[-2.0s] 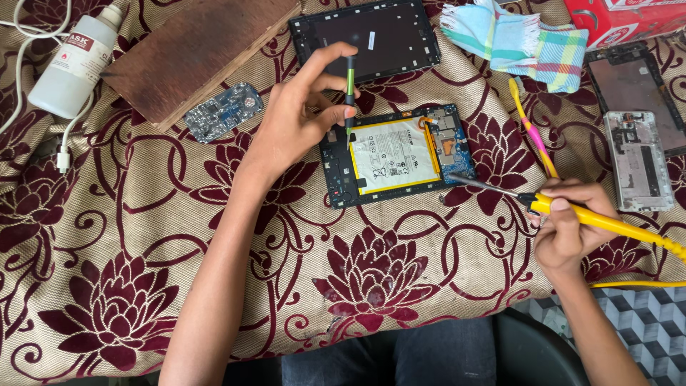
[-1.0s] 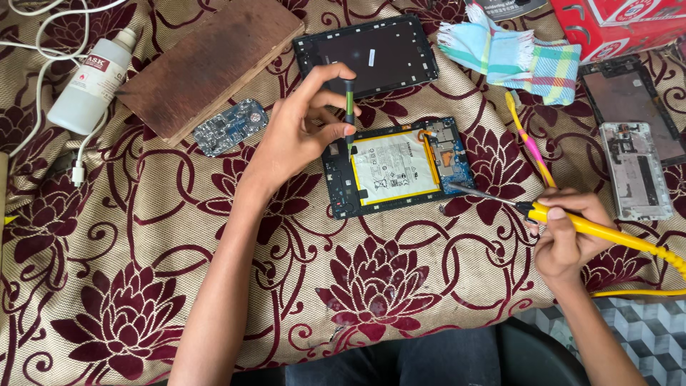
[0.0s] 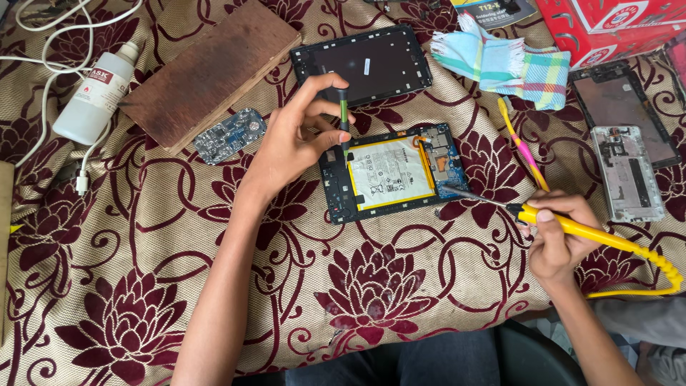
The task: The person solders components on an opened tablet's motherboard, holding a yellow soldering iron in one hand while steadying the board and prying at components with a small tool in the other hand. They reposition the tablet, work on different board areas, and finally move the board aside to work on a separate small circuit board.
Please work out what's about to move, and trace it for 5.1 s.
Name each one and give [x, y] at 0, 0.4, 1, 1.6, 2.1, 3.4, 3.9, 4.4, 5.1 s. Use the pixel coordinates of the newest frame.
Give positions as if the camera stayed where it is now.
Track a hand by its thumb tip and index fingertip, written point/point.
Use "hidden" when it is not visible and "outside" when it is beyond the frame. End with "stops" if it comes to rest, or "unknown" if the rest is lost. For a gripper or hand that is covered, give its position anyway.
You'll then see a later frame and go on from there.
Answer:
left hand: [347, 137]/[345, 86] [346, 136]/[346, 86] [345, 137]/[346, 86] [346, 135]/[345, 86] [345, 137]/[346, 89] [344, 136]/[345, 88] [345, 139]/[344, 89] [345, 138]/[348, 83] [347, 141]/[351, 114]

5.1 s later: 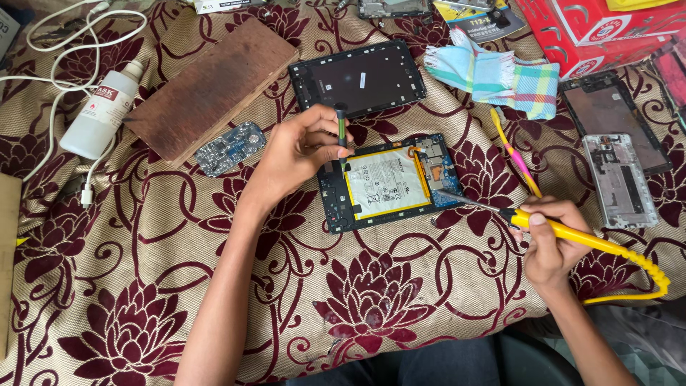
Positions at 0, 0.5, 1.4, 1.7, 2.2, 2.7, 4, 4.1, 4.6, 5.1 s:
yellow soldering iron: [523, 219] [523, 220] [521, 217] [521, 217] [547, 207] [562, 187] [490, 188] [490, 185] [472, 164] [434, 123]
green and black screwdriver: [342, 135] [347, 133] [411, 172] [412, 175] [361, 133] [324, 141] [357, 175] [355, 170] [289, 114] [190, 123]
opened tablet with exposed battery: [389, 182] [389, 182] [389, 182] [389, 182] [389, 182] [389, 183] [390, 179] [390, 177] [385, 166] [388, 167]
left hand: [344, 152]/[348, 125] [353, 152]/[349, 111] [416, 185]/[417, 170] [413, 187]/[417, 173] [367, 151]/[371, 134] [326, 145]/[323, 141] [357, 238]/[356, 161] [358, 232]/[356, 158] [328, 135]/[297, 126] [241, 114]/[149, 66]
right hand: [538, 215]/[533, 218] [538, 217]/[531, 218] [537, 213]/[529, 213] [537, 213]/[528, 216] [567, 211]/[557, 201] [553, 203]/[546, 187] [464, 206]/[477, 201] [464, 205]/[475, 199] [435, 209]/[459, 181] [431, 210]/[426, 138]

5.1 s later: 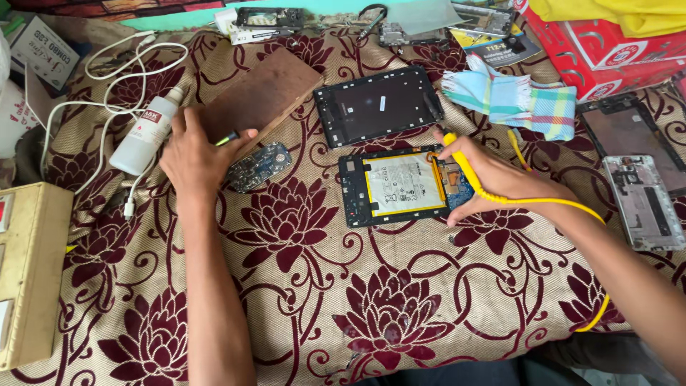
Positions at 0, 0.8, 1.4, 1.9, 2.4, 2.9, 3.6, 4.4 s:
yellow soldering iron: [452, 143] [563, 107] [546, 76] [537, 81] [481, 202] [498, 190] [493, 193] [490, 201]
green and black screwdriver: [222, 142] [185, 161] [316, 246] [250, 167] [357, 212] [367, 222] [368, 210] [348, 169]
opened tablet with exposed battery: [406, 184] [481, 132] [474, 92] stops
brown wooden block: [249, 105] [244, 90] [370, 208] [378, 212] stops
small blue circuit board: [257, 167] [257, 167] [257, 167] [256, 158] [371, 205] [382, 220] [385, 224] [392, 218]
left hand: [268, 133]/[188, 91] [242, 159]/[171, 107] [344, 256]/[324, 203] [275, 169]/[236, 134] [384, 228]/[367, 180] [383, 264]/[373, 186] [384, 251]/[381, 203] [351, 173]/[352, 163]
right hand: [449, 227]/[444, 156] [509, 187]/[547, 125] [481, 143]/[527, 85] [474, 131]/[519, 80] [519, 215]/[495, 183] [496, 201]/[507, 185] [492, 205]/[493, 183] [488, 208]/[487, 188]

